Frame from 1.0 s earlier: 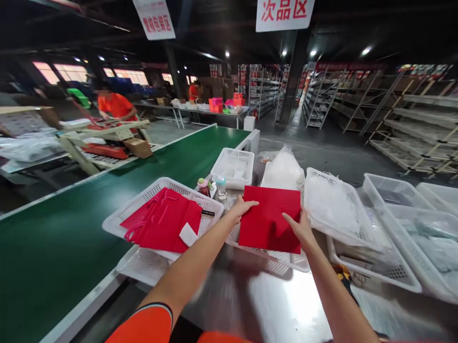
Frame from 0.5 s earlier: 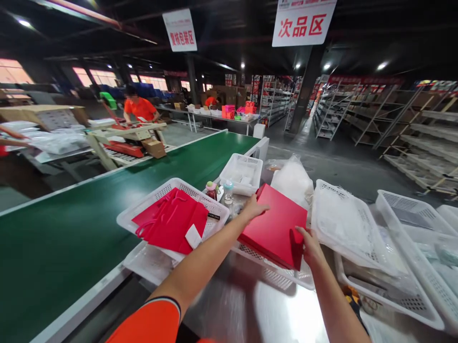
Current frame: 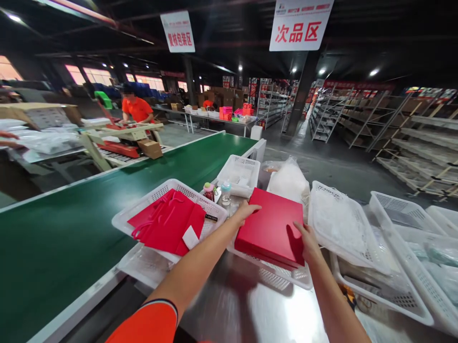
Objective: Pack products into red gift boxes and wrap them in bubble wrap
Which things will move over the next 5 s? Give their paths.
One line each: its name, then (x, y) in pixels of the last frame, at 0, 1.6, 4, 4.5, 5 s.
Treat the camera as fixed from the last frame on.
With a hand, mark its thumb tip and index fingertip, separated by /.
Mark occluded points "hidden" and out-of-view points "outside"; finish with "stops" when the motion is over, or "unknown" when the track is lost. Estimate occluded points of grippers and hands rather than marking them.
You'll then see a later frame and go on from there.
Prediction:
red gift box base: (272, 225) (279, 239) hidden hidden (257, 326)
red gift box lid: (266, 255) (271, 245) stops
bunch of white shredded paper: hidden hidden (424, 185) (375, 221) (244, 309)
left hand: (264, 206)/(257, 202) (253, 210)/(257, 213) unknown
right hand: (293, 221)/(296, 222) (316, 234)/(307, 232) (427, 191)/(432, 191) (385, 220)/(389, 224) (263, 303)/(268, 285)

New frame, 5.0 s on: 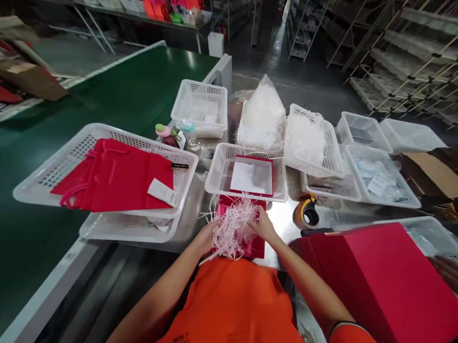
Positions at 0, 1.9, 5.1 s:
red gift box base: (247, 233) (240, 227) (243, 226)
left hand: (222, 216)/(226, 223) (212, 204)/(216, 199) unknown
right hand: (250, 219)/(253, 207) (255, 225)/(251, 219) (202, 186)/(207, 175)

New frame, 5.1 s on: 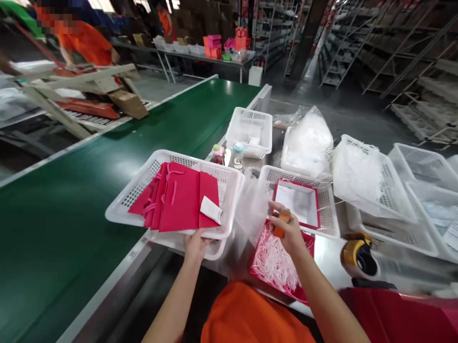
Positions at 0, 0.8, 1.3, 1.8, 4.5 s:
small amber product bottle: (281, 224) (313, 334) (341, 306) (312, 293) (280, 253)
clear bubble wrap pouch: (252, 210) (288, 260) (302, 256) (305, 275) (281, 271)
right hand: (269, 218)/(268, 206) (301, 329)/(300, 306) (345, 295)/(322, 291) (316, 271)/(305, 265) outside

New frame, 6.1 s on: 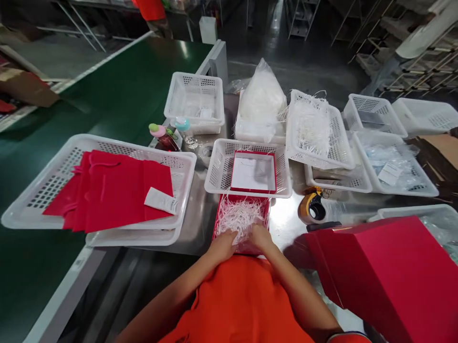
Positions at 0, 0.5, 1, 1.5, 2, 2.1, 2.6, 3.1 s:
white basket of red gift bags: (104, 189) (104, 189) (104, 189) (104, 189) (104, 189) (104, 189) (115, 184) (101, 188)
left hand: (233, 245)/(237, 232) (236, 231)/(239, 215) (238, 229)/(242, 210) (227, 243)/(231, 238) (209, 221)/(214, 221) (167, 205)/(174, 201) (69, 190)/(62, 186) (95, 173)/(77, 167)
right hand: (253, 232)/(250, 229) (253, 215)/(251, 208) (258, 243)/(251, 237) (258, 240)/(250, 234) (260, 238)/(254, 233) (254, 241)/(246, 237) (265, 227)/(257, 222) (265, 215)/(264, 208)

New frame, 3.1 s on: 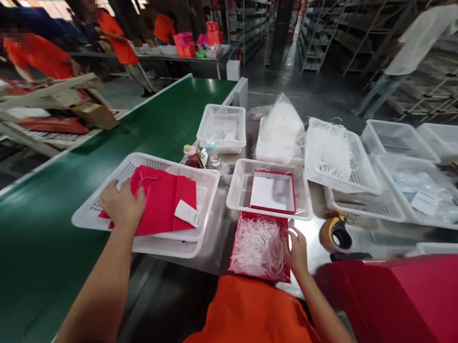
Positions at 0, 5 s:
red gift box lid: (273, 191) (306, 277)
left hand: (143, 186)/(131, 180) (241, 232)/(240, 222)
right hand: (285, 236)/(283, 229) (329, 294)/(319, 291)

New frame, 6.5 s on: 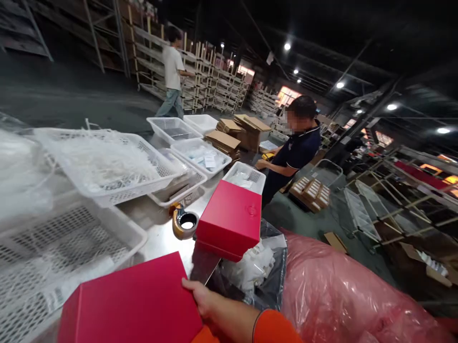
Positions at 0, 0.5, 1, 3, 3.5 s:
red gift box lid: (132, 305) (143, 313) (132, 320) outside outside
right hand: (179, 277)/(168, 296) (180, 275)/(167, 289) (159, 279)/(161, 280) (121, 285)/(126, 290) (118, 291)/(125, 298)

